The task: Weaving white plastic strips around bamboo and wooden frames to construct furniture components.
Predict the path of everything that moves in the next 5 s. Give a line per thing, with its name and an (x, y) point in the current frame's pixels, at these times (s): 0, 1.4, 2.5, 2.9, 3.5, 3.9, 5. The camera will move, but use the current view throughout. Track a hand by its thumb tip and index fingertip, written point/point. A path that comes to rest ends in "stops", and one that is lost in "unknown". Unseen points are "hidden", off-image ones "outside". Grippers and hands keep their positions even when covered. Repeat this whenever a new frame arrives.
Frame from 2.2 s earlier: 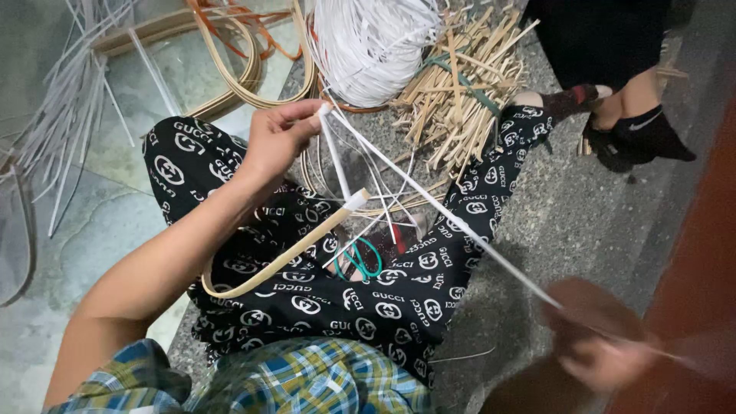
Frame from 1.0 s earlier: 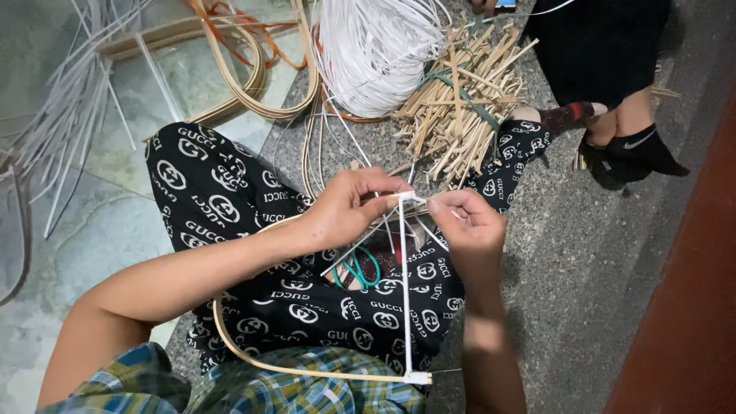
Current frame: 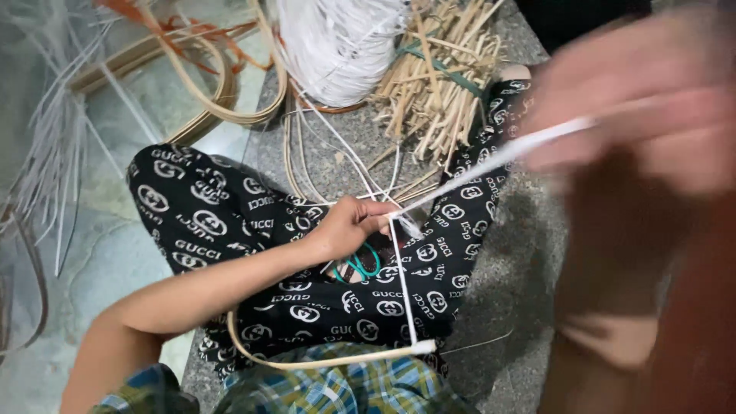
U-shaped bamboo frame with white crossbar: (247, 354) (184, 393) (290, 69) (261, 52) (292, 65) (290, 96) (60, 277)
white plastic binding strip: (489, 164) (433, 147) (340, 155) (351, 152) (367, 187) (366, 193) hidden
green-handled scissors: (358, 261) (358, 261) (358, 261) (358, 261) (370, 278) (358, 255) (359, 276)
left hand: (388, 219)/(400, 212) (388, 267)/(405, 265) (311, 71)/(322, 70) (281, 61)/(288, 47) (324, 165)/(323, 146) (323, 216)/(338, 200) (211, 163)/(203, 141)
right hand: (474, 161)/(457, 161) (372, 217)/(369, 211) (387, 241)/(387, 240) (363, 279)/(367, 263) (366, 288)/(365, 270) (346, 267)/(340, 251) (367, 218)/(366, 161)

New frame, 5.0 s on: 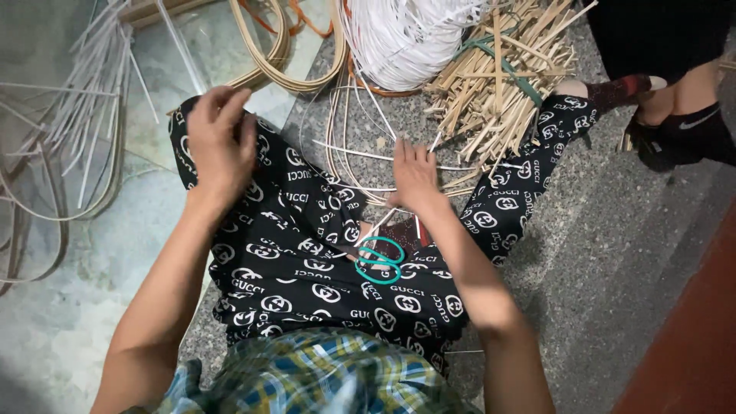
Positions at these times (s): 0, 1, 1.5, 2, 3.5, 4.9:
bunch of white plastic offcuts: (397, 161) (433, 301) (601, 309) (487, 304) (634, 275) hidden
long curved bamboo strip: (343, 178) (343, 178) (343, 178) (343, 178) (368, 168) (457, 161)
left hand: (245, 118)/(241, 93) (404, 162)/(421, 170) outside unknown
right hand: (391, 198)/(400, 139) (468, 329)/(449, 318) (602, 349)/(584, 345) (499, 305)/(509, 303) (605, 283)/(601, 268) (466, 193)/(456, 191)

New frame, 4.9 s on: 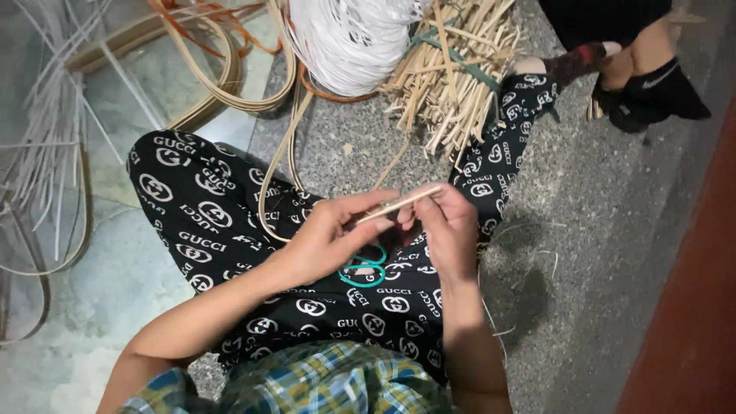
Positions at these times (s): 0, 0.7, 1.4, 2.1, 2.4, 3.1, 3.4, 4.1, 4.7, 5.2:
long curved bamboo strip: (267, 219) (259, 220) (201, 271) (185, 231) (156, 221) (212, 177) (231, 172) (240, 161) (241, 138) (244, 157)
short bamboo stick: (393, 164) (393, 164) (393, 164) (393, 164) (393, 164) (395, 166) (395, 167) (364, 172) (343, 218) (332, 227)
left hand: (381, 224)/(392, 199) (379, 206)/(386, 192) (380, 226)/(399, 210) (364, 190)/(370, 180) (309, 158)/(298, 160) (396, 209)/(423, 177) (357, 184)/(376, 158) (353, 166)/(356, 145) (355, 166)/(362, 128) (364, 181)/(377, 157)
right hand: (422, 197)/(414, 197) (413, 195)/(410, 187) (471, 211)/(455, 191) (490, 197)/(486, 192) (565, 211)/(567, 206) (436, 188)/(432, 174) (368, 207)/(373, 194) (375, 258)/(372, 247) (348, 304)/(330, 299) (376, 265)/(375, 244)

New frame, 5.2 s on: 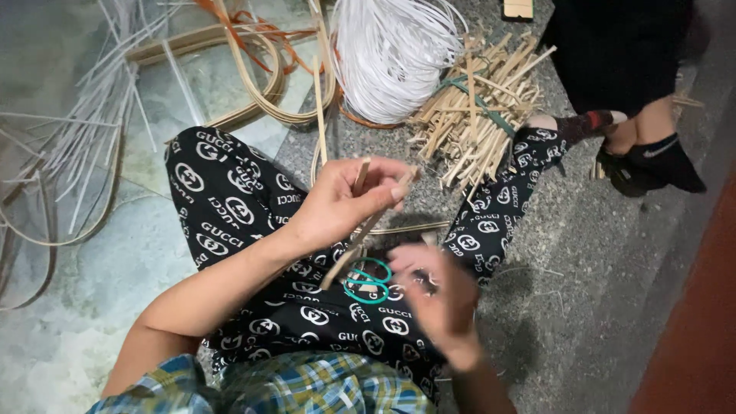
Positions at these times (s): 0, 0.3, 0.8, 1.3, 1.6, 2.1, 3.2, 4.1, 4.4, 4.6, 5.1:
long curved bamboo strip: (322, 149) (342, 170) (360, 175) (352, 184) (386, 141) (334, 162) (310, 174) (310, 177) (311, 184) stops
short bamboo stick: (366, 230) (373, 243) (371, 249) (378, 245) (492, 215) hidden hidden hidden hidden hidden hidden
short bamboo stick: hidden hidden hidden hidden hidden hidden (456, 176) (420, 195) (389, 202) (385, 196) (391, 183)
left hand: (397, 193)/(411, 173) (409, 227)/(427, 213) (414, 230)/(433, 218) (408, 239)/(422, 229) (390, 215)/(395, 163) (395, 230)/(433, 213) (391, 223)/(412, 210) (395, 220)/(410, 202) (404, 231)/(418, 213) (401, 228)/(415, 206) (393, 231)/(418, 215)
right hand: (395, 275)/(397, 254) (432, 219)/(449, 198) (456, 211)/(450, 206) (437, 222)/(433, 218) (541, 239)/(538, 246) (503, 211)/(502, 205) (448, 176)/(455, 174) (471, 215)/(469, 213) (441, 215)/(445, 207) (438, 219)/(431, 210) (425, 227)/(430, 217)

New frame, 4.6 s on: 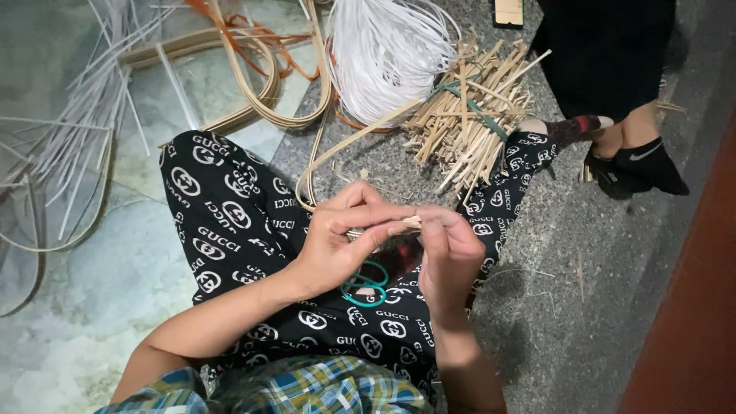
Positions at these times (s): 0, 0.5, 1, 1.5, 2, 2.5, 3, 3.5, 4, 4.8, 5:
long curved bamboo strip: (301, 190) (301, 193) (290, 195) (276, 190) (232, 182) (233, 171) (267, 157) (334, 132) (271, 155) (290, 181) (273, 177)
short bamboo stick: (377, 200) (383, 187) (397, 234) (393, 256) (378, 230) (350, 199) (367, 188) (353, 154) (398, 170) (342, 256) (328, 229)
long white plastic strip: hidden hidden hidden hidden (410, 99) (418, 91) (568, 219) (414, 212) (414, 222) (487, 210) (495, 241)
left hand: (394, 232)/(407, 210) (385, 234)/(410, 218) (393, 243)/(400, 231) (380, 254)/(394, 247) (362, 235)/(369, 226) (339, 211)/(346, 200) (354, 197)/(361, 188) (345, 169)/(354, 156) (382, 174)/(393, 166) (391, 312)/(385, 311) (389, 282)/(398, 282)
right hand: (429, 222)/(422, 213) (417, 230)/(422, 220) (424, 238)/(428, 232) (417, 253)/(413, 248) (408, 105)/(409, 103) (427, 112)/(426, 111) (726, 329)/(709, 336) (451, 242)/(443, 238) (531, 345)/(531, 338) (584, 127)/(572, 121) (581, 156)/(573, 140)

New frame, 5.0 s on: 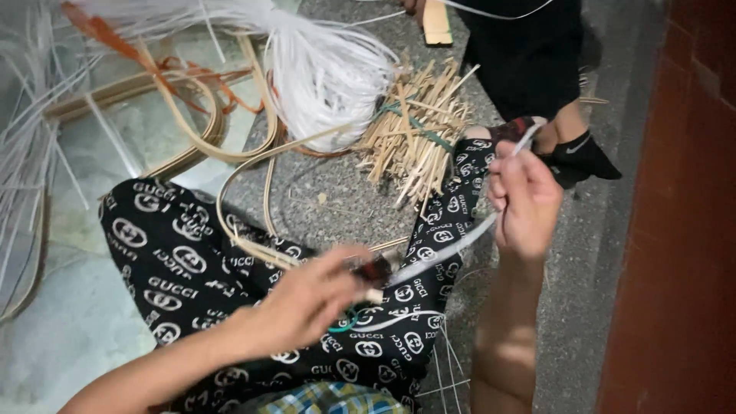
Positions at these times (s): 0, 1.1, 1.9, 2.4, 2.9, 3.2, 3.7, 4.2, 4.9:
long curved bamboo strip: (224, 219) (265, 227) (245, 217) (242, 216) (243, 224) (253, 228) (250, 215) (249, 211) (249, 206)
short bamboo stick: (287, 262) (337, 251) (328, 248) (330, 244) (322, 240) (320, 240) (319, 244) (325, 245) (331, 245)
long white plastic strip: (449, 251) (388, 249) (409, 258) (407, 259) (390, 250) (387, 259) (399, 251) (409, 263) (409, 261)
left hand: (354, 306)/(362, 305) (366, 249)/(379, 230) (371, 263)/(394, 251) (375, 260)/(374, 254) (370, 246)/(382, 241) (384, 246)/(393, 236) (382, 265)/(396, 254) (384, 271)/(402, 256) (398, 281)/(397, 269)
right hand: (514, 162)/(505, 148) (396, 244)/(394, 240) (396, 238)/(400, 233) (400, 248)/(402, 243) (389, 252)/(398, 270) (381, 290)/(376, 286) (420, 242)/(396, 236) (416, 244)/(405, 254) (425, 223)/(415, 241)

